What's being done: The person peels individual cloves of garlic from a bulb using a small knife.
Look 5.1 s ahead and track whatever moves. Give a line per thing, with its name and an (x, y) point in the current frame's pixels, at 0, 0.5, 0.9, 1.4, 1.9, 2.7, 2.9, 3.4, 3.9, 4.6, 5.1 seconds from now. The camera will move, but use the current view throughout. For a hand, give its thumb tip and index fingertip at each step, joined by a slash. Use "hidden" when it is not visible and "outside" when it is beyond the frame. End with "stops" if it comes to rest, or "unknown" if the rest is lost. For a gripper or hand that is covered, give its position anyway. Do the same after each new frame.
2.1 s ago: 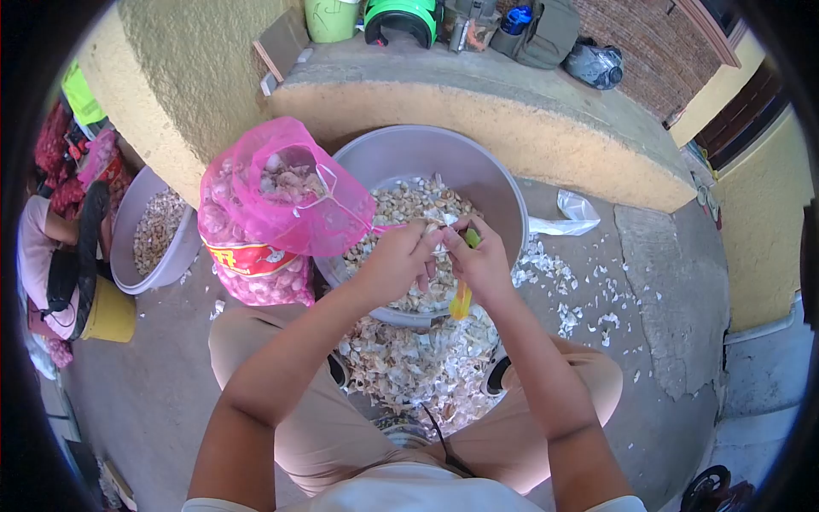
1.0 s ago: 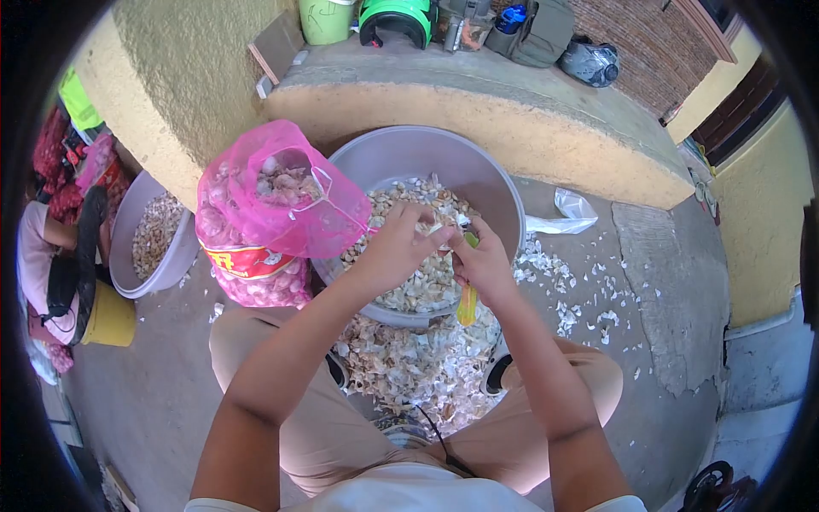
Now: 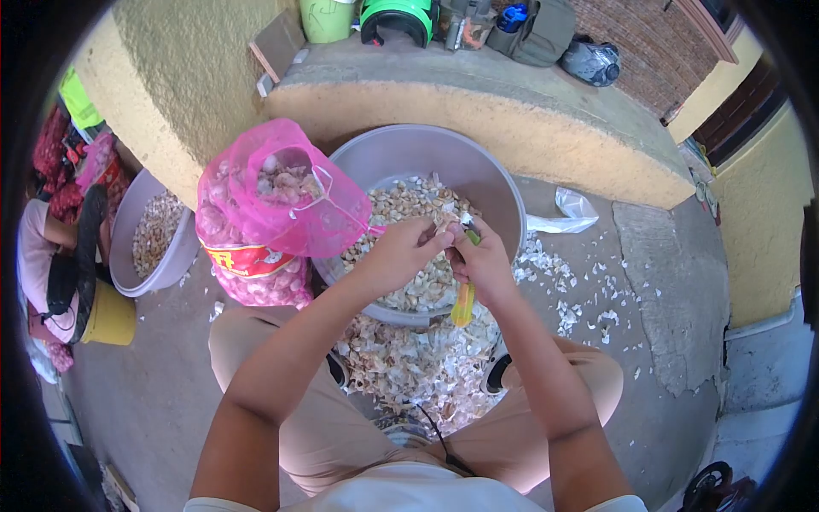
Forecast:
yellow-green utility knife: (467, 280) (462, 283) (461, 285) (467, 289) (468, 285) (464, 289) (462, 292) (455, 292) (465, 291) (461, 284) (471, 272)
left hand: (447, 237)/(434, 241) (453, 233)/(442, 247) (449, 235)/(440, 254) (429, 212)/(425, 243) (452, 240)/(441, 230) (452, 229)/(446, 253) (452, 233)/(442, 256) (452, 227)/(445, 249) (451, 243)/(441, 261) (460, 251)/(447, 234) (438, 247)/(433, 225)
right hand: (450, 226)/(449, 230) (448, 230)/(445, 232) (452, 228)/(445, 234) (467, 219)/(452, 235) (452, 229)/(456, 227) (452, 232)/(446, 232) (452, 235)/(446, 235) (454, 232)/(445, 243) (449, 232)/(445, 236) (458, 221)/(455, 245) (440, 234)/(452, 235)

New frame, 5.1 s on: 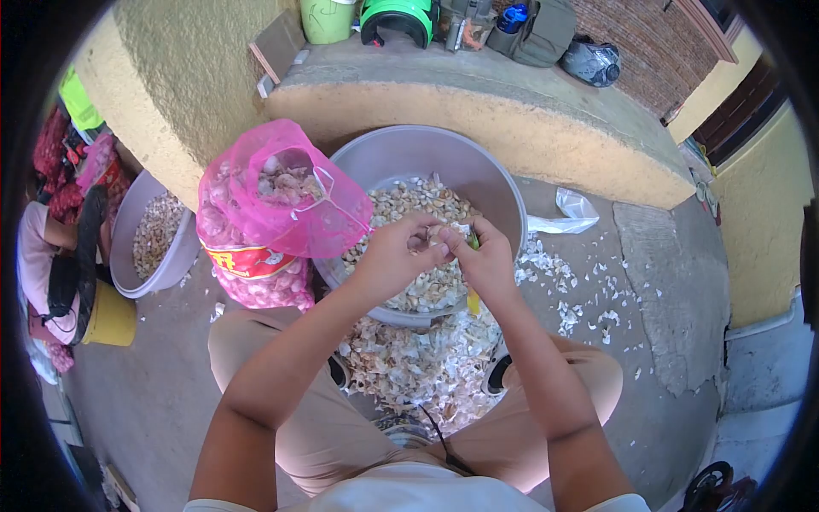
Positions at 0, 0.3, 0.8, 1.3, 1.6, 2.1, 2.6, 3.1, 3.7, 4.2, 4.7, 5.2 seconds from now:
yellow-green utility knife: (473, 273) (472, 254) (476, 270) (470, 284) (472, 281) (483, 305) (489, 290) (480, 278) (463, 280) (491, 283) (476, 273) (476, 275)
small cluster of garlic cloves: (440, 236) (442, 239) (445, 241) (446, 237) (437, 237) (398, 205) (428, 225) (439, 236) (418, 211) (445, 231) (442, 228) (433, 229)
left hand: (441, 248)/(435, 225) (444, 251)/(444, 232) (446, 249)/(448, 231) (444, 247)/(443, 231) (436, 234)/(439, 226) (389, 183)/(398, 198) (416, 203)/(425, 214) (438, 236)/(435, 232) (415, 207)/(413, 208) (439, 235)/(433, 222) (434, 227)/(424, 217) (432, 231)/(429, 218)
right hand: (443, 234)/(454, 235) (443, 237)/(459, 241) (464, 220)/(464, 240) (475, 216)/(471, 235) (489, 213)/(481, 230) (457, 252)/(453, 265) (446, 259)/(451, 232) (452, 242)/(453, 231) (431, 277)/(432, 274) (453, 242)/(456, 221) (454, 227)/(462, 226) (437, 235)/(443, 218)

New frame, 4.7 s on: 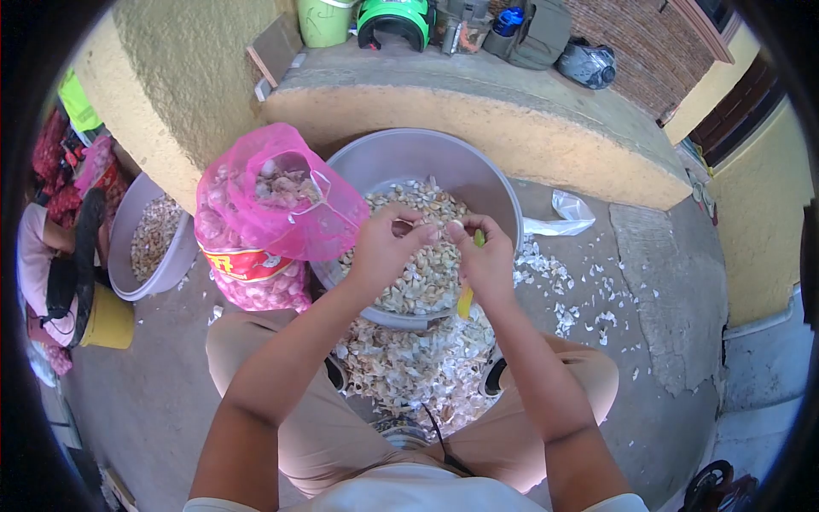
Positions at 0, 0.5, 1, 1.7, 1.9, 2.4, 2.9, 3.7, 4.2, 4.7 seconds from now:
yellow-green utility knife: (471, 275) (471, 277) (472, 284) (478, 275) (489, 277) (512, 239) (464, 219) (477, 261) (439, 287) (421, 325)
small cluster of garlic cloves: (438, 230) (429, 232) (421, 227) hidden hidden hidden hidden hidden hidden hidden
whole white garlic bulb: hidden hidden hidden hidden hidden hidden hidden (314, 209) (413, 281) (394, 324)
left hand: (430, 230)/(419, 220) (428, 234)/(425, 221) (423, 223)/(425, 222) (313, 204)/(309, 202) (252, 176)/(252, 179) (281, 161)/(280, 162) (288, 159)/(282, 166) (308, 180)/(332, 196) (416, 265)/(413, 251) (392, 293)/(405, 313)
right hand: (450, 230)/(457, 229) (432, 238)/(438, 221) (451, 232)/(447, 232) (460, 246)/(466, 229) (470, 242)/(461, 245) (499, 247)/(501, 223) (458, 224)/(450, 200) (455, 271)/(451, 250) (413, 311)/(426, 265) (397, 336)/(409, 344)

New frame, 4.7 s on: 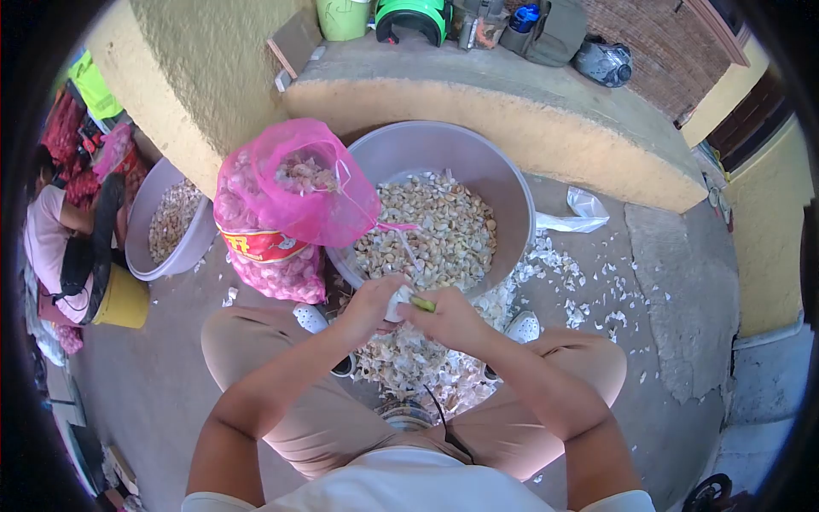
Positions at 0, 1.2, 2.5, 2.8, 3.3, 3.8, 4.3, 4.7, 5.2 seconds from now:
yellow-green utility knife: (425, 305) (472, 268) (457, 263) (452, 265) (451, 261) (457, 284) (469, 285) (459, 285) (453, 287)
whole white garlic bulb: (399, 302) (394, 265) (431, 255) (428, 259) (431, 257) (424, 261) (435, 257) (422, 259) (420, 258)
left hand: (399, 273)/(411, 292) (383, 240)/(405, 252) (417, 242)/(407, 233) (422, 270)/(411, 248) (414, 254)/(412, 248) (384, 246)/(379, 247) (412, 273)/(412, 254) (414, 273)/(415, 240) (407, 260)/(417, 240)
right hand: (401, 313)/(413, 323) (439, 280)/(441, 256) (422, 280)/(442, 241) (424, 278)/(442, 244) (421, 274)/(440, 240) (421, 278)/(438, 244) (429, 275)/(451, 242) (418, 278)/(425, 242) (413, 276)/(427, 250)

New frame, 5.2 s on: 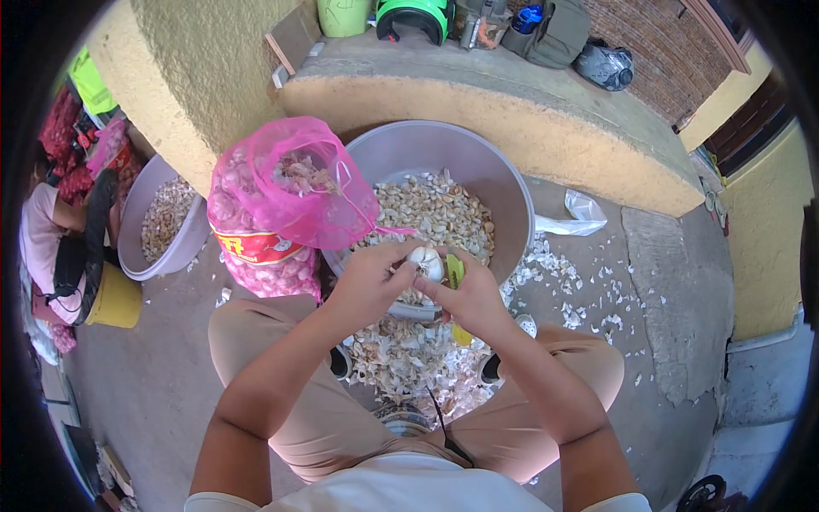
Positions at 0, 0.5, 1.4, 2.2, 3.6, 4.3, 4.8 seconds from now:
yellow-green utility knife: (458, 296) (465, 293) (462, 277) (466, 296) (447, 277) (457, 274) (457, 286)
left hand: (411, 267)/(421, 246) (415, 265)/(411, 255) (421, 279)/(423, 260) (424, 279)/(423, 250) (422, 264)/(416, 254) (430, 295)/(424, 262) (429, 300)/(424, 263)

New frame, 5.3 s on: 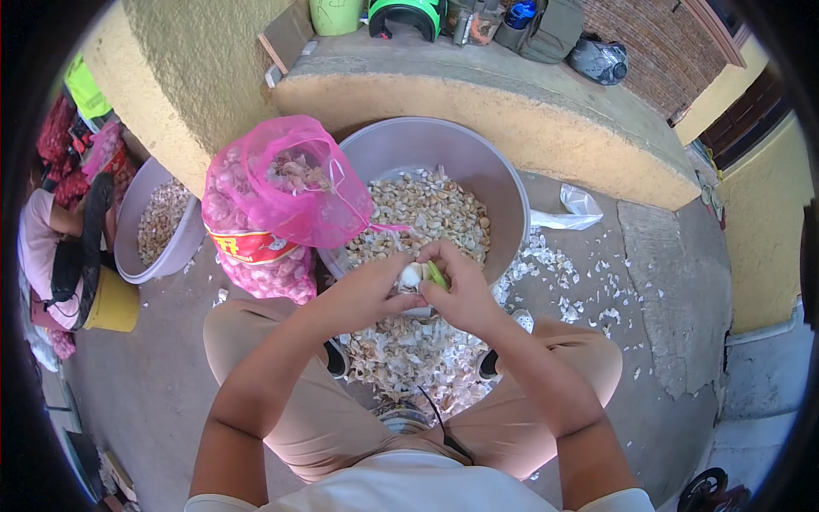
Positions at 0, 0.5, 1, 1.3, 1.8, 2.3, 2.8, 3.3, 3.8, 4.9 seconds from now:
yellow-green utility knife: (438, 278) (450, 293) (460, 304) (467, 305) (469, 278) (454, 295) (459, 303) (442, 304) (441, 275) (452, 287)
left hand: (420, 303)/(413, 268) (422, 292)/(423, 261) (416, 288)/(423, 257) (413, 283)/(417, 255) (413, 283)/(408, 249) (411, 290)/(412, 255) (396, 274)/(409, 259) (394, 241)/(405, 240) (394, 249)/(408, 255) (421, 267)/(431, 262)
right hand: (423, 283)/(425, 260) (443, 243)/(427, 250) (453, 246)/(436, 248) (451, 246)/(435, 255) (431, 246)/(443, 225) (414, 272)/(408, 260) (430, 277)/(412, 267) (407, 270)/(417, 249) (413, 265)/(423, 255) (425, 257)/(426, 261)

